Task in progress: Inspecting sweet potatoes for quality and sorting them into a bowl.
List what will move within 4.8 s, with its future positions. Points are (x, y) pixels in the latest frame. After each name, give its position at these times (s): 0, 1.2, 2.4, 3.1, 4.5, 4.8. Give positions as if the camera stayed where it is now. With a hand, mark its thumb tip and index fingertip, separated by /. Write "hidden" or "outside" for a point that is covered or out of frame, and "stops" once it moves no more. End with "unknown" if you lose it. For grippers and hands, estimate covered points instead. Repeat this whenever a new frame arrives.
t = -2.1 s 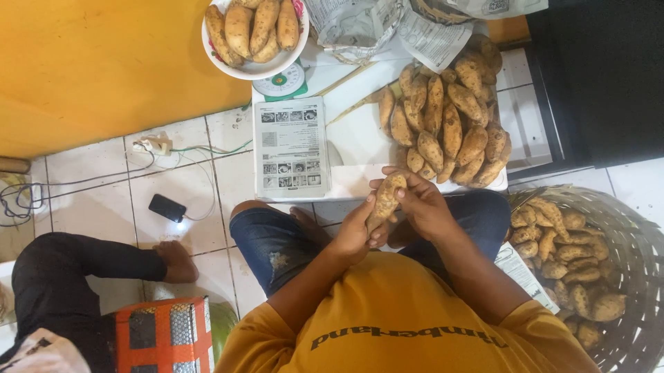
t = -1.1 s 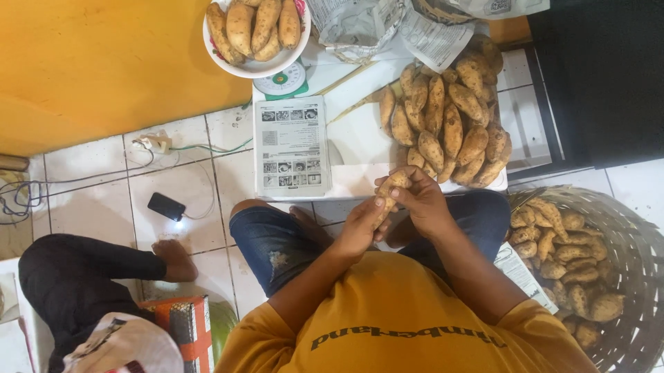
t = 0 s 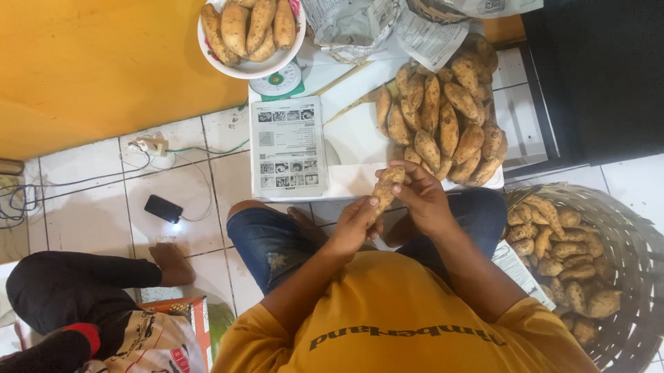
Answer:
tapered dirt-speckled sweet potato: (385, 191) (390, 181) (386, 220) (395, 203) (397, 196) (394, 198)
left hand: (373, 198)/(383, 210) (364, 183)/(355, 175) (386, 199)/(398, 208) (382, 194)/(397, 209) (402, 209)/(401, 186) (377, 191)/(395, 190)
right hand: (391, 186)/(389, 160) (396, 188)/(406, 160) (388, 188)/(396, 197) (405, 166)/(412, 150) (418, 159)/(406, 184) (413, 166)/(401, 180)

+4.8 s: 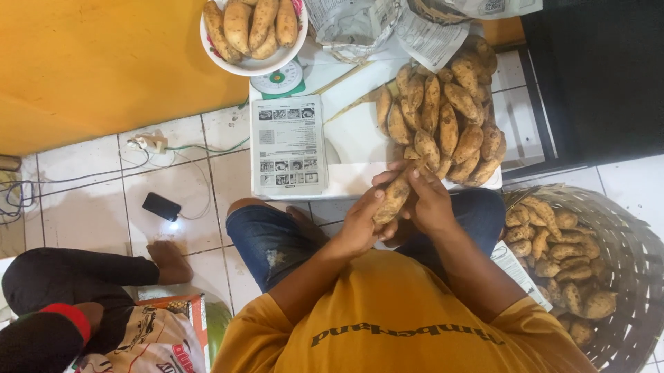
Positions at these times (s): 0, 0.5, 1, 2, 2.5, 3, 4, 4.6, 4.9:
tapered dirt-speckled sweet potato: (394, 197) (396, 187) (382, 187) (387, 195) (389, 198) (400, 196) (410, 177) (390, 186) (386, 187)
left hand: (378, 190)/(395, 189) (382, 191)/(389, 182) (357, 175)/(364, 172) (395, 210)/(389, 202) (375, 194)/(386, 215) (397, 211)/(396, 208) (397, 213)/(387, 207) (399, 197)/(387, 167) (390, 186)/(384, 163)
right hand: (415, 166)/(402, 179) (405, 175)/(397, 162) (385, 197)/(392, 179) (385, 192)/(382, 173) (400, 178)/(399, 161) (404, 172)/(406, 159) (380, 188)/(389, 185) (375, 200)/(384, 191) (366, 199)/(375, 192)

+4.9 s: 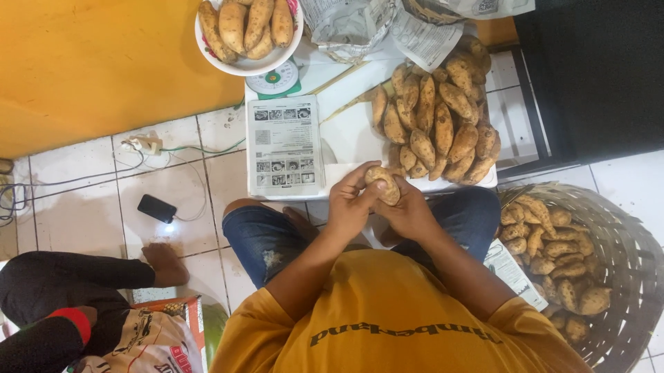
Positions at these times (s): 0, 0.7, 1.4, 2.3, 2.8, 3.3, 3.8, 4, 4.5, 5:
tapered dirt-speckled sweet potato: (383, 185) (384, 178) (397, 178) (400, 183) (402, 200) (416, 203) (410, 174) (417, 170) (386, 185) (391, 177)
left hand: (387, 184)/(381, 161) (367, 182)/(361, 167) (389, 199)/(386, 173) (385, 192)/(393, 195) (402, 209)/(400, 206) (410, 217)/(411, 202) (399, 203)/(397, 194) (387, 192)/(383, 200) (389, 183)/(384, 176) (351, 169)/(364, 169)
right hand: (364, 197)/(372, 190) (413, 177)/(420, 180) (429, 158)/(423, 157) (395, 185)/(393, 176) (415, 159)/(412, 173) (446, 151)/(439, 181) (390, 179)/(388, 189) (397, 178)/(395, 176) (374, 207)/(381, 193) (410, 180)/(413, 160)

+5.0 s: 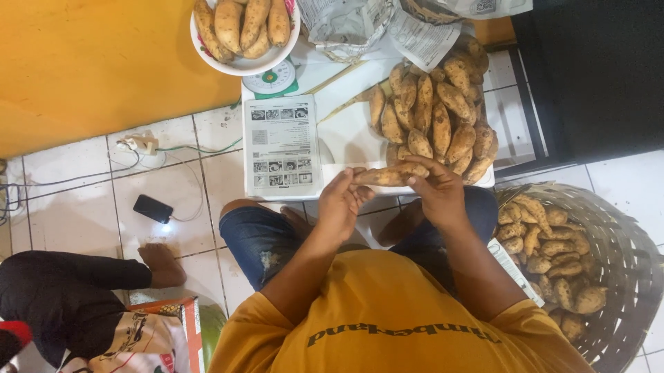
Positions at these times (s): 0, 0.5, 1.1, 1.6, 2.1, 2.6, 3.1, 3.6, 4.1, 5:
tapered dirt-speckled sweet potato: (388, 176) (412, 184) (413, 174) (406, 176) (392, 180) (386, 172) (380, 174) (377, 174) (379, 174) (351, 164)
left hand: (348, 169)/(361, 168) (381, 197)/(397, 205) (396, 206)/(392, 185) (395, 207)/(387, 187) (385, 204)/(388, 196) (377, 199)/(377, 183) (371, 195)/(373, 178) (378, 198)/(363, 176) (375, 196)/(364, 179) (338, 185)/(336, 170)
right hand: (407, 180)/(410, 159) (444, 153)/(428, 159) (399, 165)/(408, 162) (380, 175)/(391, 167) (372, 185)/(376, 173) (373, 182)/(379, 160) (381, 180)/(385, 153) (377, 179)/(381, 151) (379, 176)/(384, 150) (423, 172)/(422, 167)

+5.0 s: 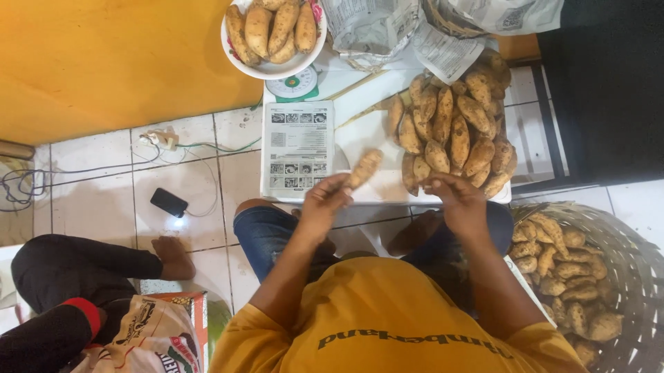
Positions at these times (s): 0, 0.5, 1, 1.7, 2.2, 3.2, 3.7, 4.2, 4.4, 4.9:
tapered dirt-speckled sweet potato: (363, 169) (245, 68) (228, 4) (241, 4) (233, 10) stops
long curved sweet potato: (409, 173) (409, 173) (409, 173) (409, 173) (409, 173) (398, 169) (388, 175) (395, 177) (403, 182) (404, 197)
left hand: (350, 190)/(349, 175) (243, 97)/(235, 86) (219, 23)/(214, 9) (232, 17)/(223, 11) (382, 170)/(375, 166) (395, 185)/(385, 190) (388, 190)/(376, 194) (390, 199)/(385, 191) (392, 204)/(393, 193) (399, 211)/(404, 207)
right hand: (436, 181)/(435, 176) (461, 200)/(467, 197) (466, 198)/(468, 191) (464, 198)/(466, 190) (459, 195)/(461, 188) (457, 195)/(459, 190) (455, 198)/(458, 192) (430, 192)/(428, 186) (408, 187)/(417, 158) (402, 169)/(401, 168)

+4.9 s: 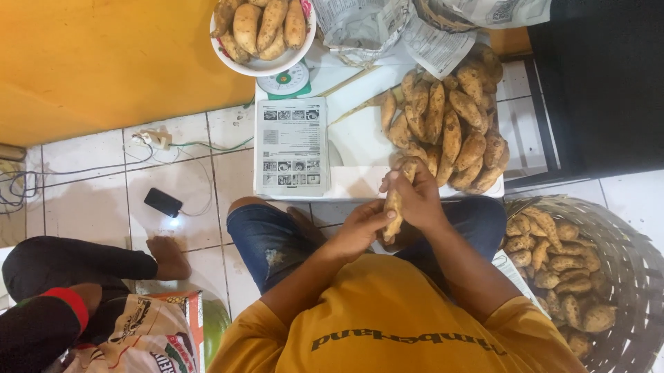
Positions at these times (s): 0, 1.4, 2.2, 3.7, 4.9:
long curved sweet potato: (396, 200) (393, 203) (408, 184) (400, 187) (392, 195)
left hand: (394, 213)/(399, 209) (402, 231)/(398, 218) (381, 210)/(378, 185) (380, 184)/(378, 179) (375, 186)/(393, 206)
right hand: (396, 171)/(396, 170) (394, 175)/(397, 193) (381, 193)/(393, 192) (414, 186)/(411, 181) (403, 190)/(404, 166)

